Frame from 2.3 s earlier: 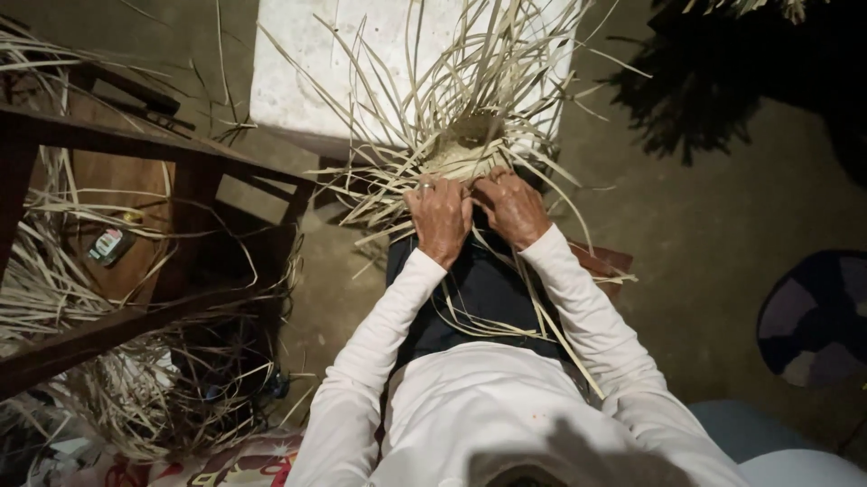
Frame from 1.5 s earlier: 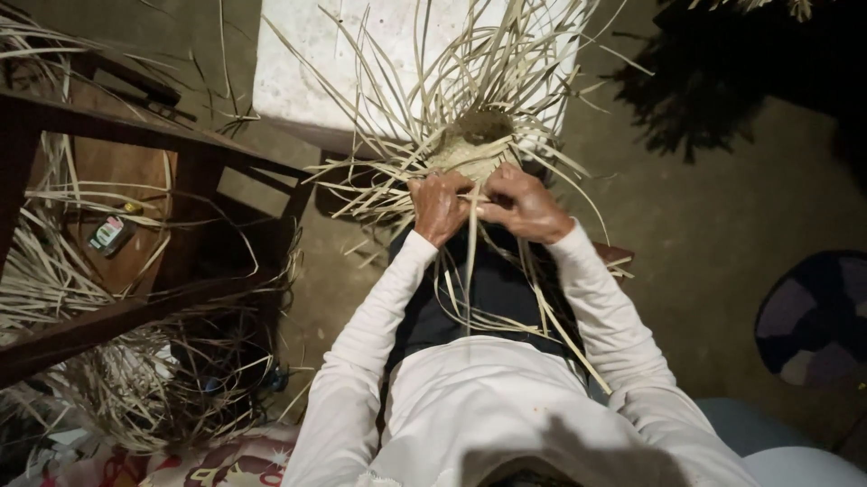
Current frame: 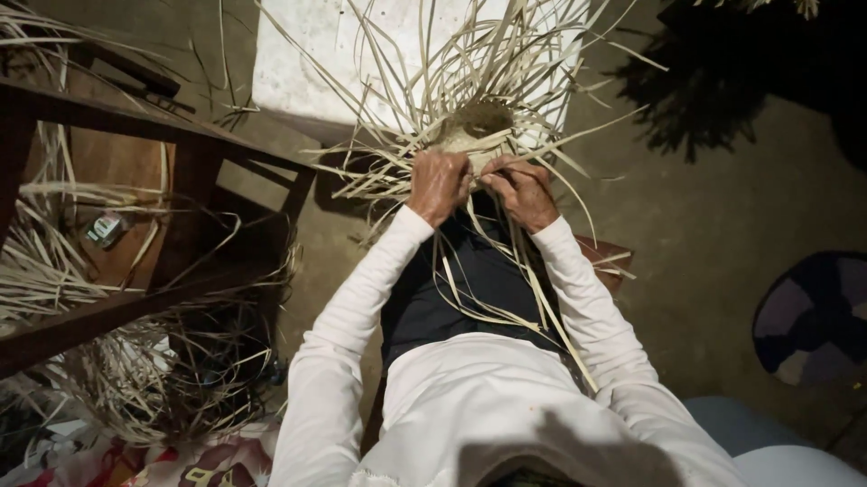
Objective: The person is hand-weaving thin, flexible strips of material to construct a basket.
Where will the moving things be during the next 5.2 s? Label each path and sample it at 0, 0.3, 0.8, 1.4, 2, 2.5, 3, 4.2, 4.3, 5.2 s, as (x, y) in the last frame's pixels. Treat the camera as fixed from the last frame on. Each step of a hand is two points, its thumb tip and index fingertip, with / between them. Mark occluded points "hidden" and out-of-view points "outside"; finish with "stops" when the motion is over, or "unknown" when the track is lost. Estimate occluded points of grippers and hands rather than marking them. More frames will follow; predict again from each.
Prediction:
left hand: (464, 176)/(462, 174) (478, 184)/(470, 186) (480, 186)/(478, 187) (481, 185)/(481, 185) (484, 186)/(482, 188) (478, 184)/(477, 173) (477, 183)/(467, 175) (489, 170)/(468, 195) (496, 179)/(471, 196) (478, 195)/(473, 191)
right hand: (486, 175)/(483, 175) (484, 175)/(483, 171) (490, 205)/(491, 201) (497, 205)/(494, 191) (501, 174)/(498, 186) (600, 187)/(530, 170) (495, 198)/(497, 188) (611, 223)/(577, 199) (514, 231)/(510, 229) (495, 192)/(495, 207)

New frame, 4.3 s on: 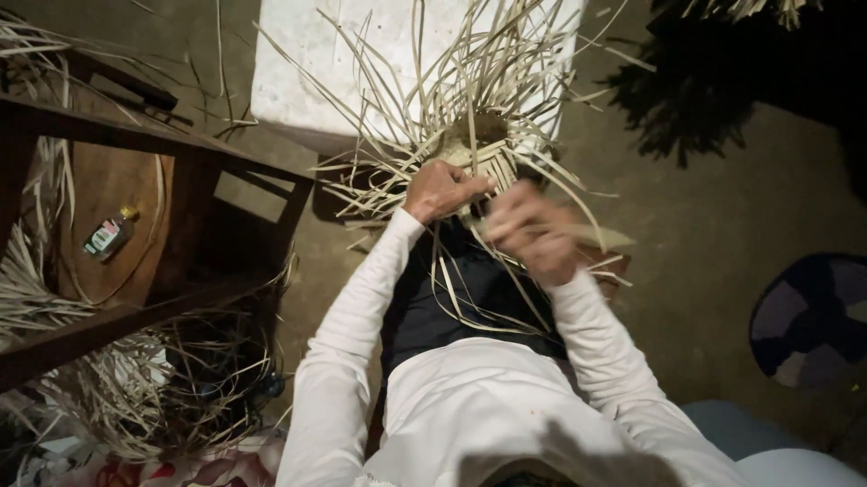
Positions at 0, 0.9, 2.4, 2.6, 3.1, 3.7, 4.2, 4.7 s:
left hand: (487, 183)/(462, 201) (470, 200)/(465, 196) (479, 185)/(474, 192) (478, 186)/(475, 193) (469, 185)/(469, 186) (473, 184)/(468, 172) (476, 198)/(478, 187) (474, 200)/(476, 193)
right hand: (505, 235)/(501, 233) (486, 196)/(487, 211) (487, 205)/(495, 199) (489, 199)/(495, 206) (693, 227)/(662, 184) (496, 201)/(493, 182) (483, 196)/(486, 185) (525, 221)/(526, 186)

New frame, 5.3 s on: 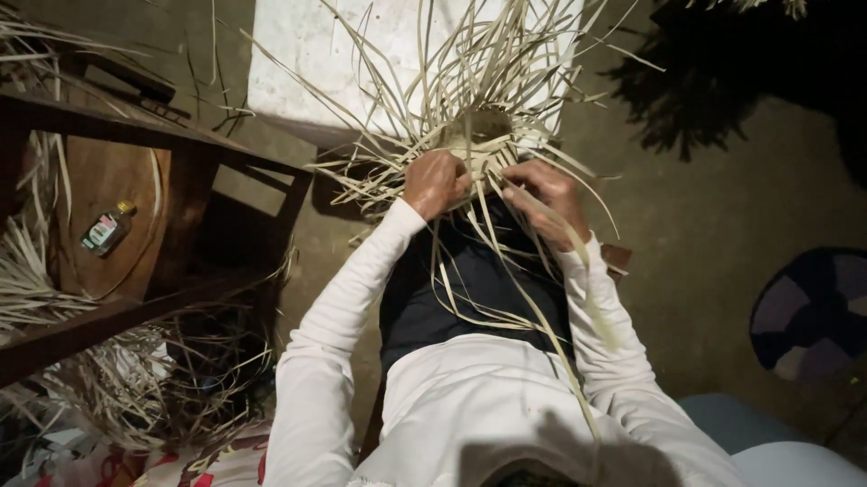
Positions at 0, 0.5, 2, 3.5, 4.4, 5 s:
left hand: (466, 179)/(458, 182) (467, 183)/(464, 183) (477, 186)/(478, 183) stops
right hand: (504, 188)/(503, 173) (483, 156)/(487, 149) (476, 180)/(480, 171) (496, 159)/(495, 145) (496, 203)/(505, 205) (505, 166)/(512, 165)

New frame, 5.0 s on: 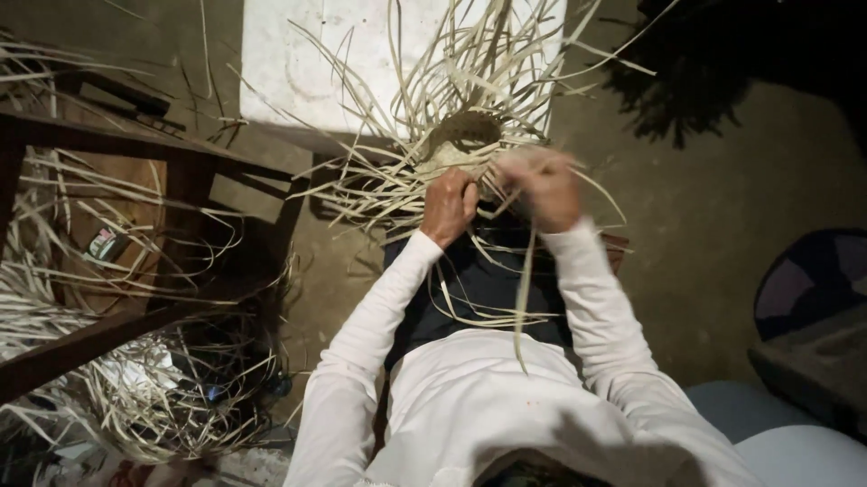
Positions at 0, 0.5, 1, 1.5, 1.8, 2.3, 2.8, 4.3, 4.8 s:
left hand: (474, 184)/(472, 186) (471, 178)/(460, 195) (471, 184)/(470, 180) (478, 186)/(479, 175) (468, 193)/(463, 173) (446, 176)/(441, 171) (488, 259)/(470, 260) (455, 175)/(453, 187) (462, 189)/(464, 192)
right hand: (495, 164)/(502, 162) (495, 236)/(483, 212) (494, 181)/(486, 165) (483, 185)/(491, 178) (484, 193)/(492, 187) (505, 225)/(491, 198) (511, 203)/(511, 189) (457, 203)/(471, 208) (479, 167)/(476, 174)

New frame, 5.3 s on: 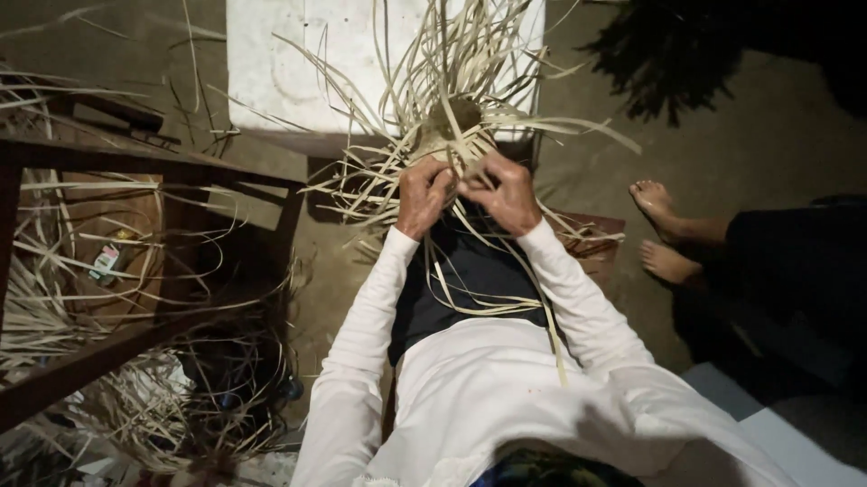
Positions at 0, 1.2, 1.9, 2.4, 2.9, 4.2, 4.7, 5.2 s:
left hand: (451, 170)/(455, 174) (454, 164)/(449, 172) (456, 165)/(452, 169) (457, 171)/(454, 177) (454, 158)/(452, 163) (461, 161)/(448, 153) (462, 172)/(453, 166) (459, 172)/(455, 171)
right hand: (456, 191)/(467, 179) (461, 139)/(466, 126) (476, 176)/(487, 164) (467, 150)/(468, 155) (714, 112)/(604, 135) (472, 180)/(469, 159) (465, 171)/(460, 156) (524, 194)/(526, 175)

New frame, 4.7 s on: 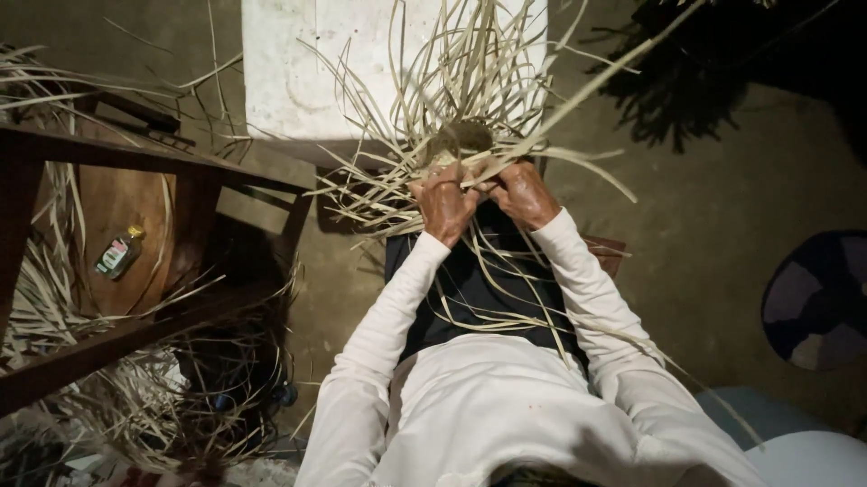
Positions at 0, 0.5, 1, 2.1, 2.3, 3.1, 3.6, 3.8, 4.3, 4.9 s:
left hand: (477, 190)/(468, 184) (474, 190)/(471, 189) (459, 184)/(446, 191) (451, 186)/(447, 185) (456, 192)/(457, 187) (459, 187)/(460, 187) (459, 186)/(463, 188) (462, 186)/(460, 190) (463, 185)/(463, 183) (462, 183)/(457, 190)
right hand: (480, 189)/(476, 175) (537, 213)/(540, 195) (499, 204)/(492, 186) (457, 176)/(461, 172) (457, 177)/(459, 173) (472, 194)/(489, 203) (480, 179)/(482, 192) (467, 169)/(473, 183) (461, 189)/(473, 174) (484, 204)/(503, 217)

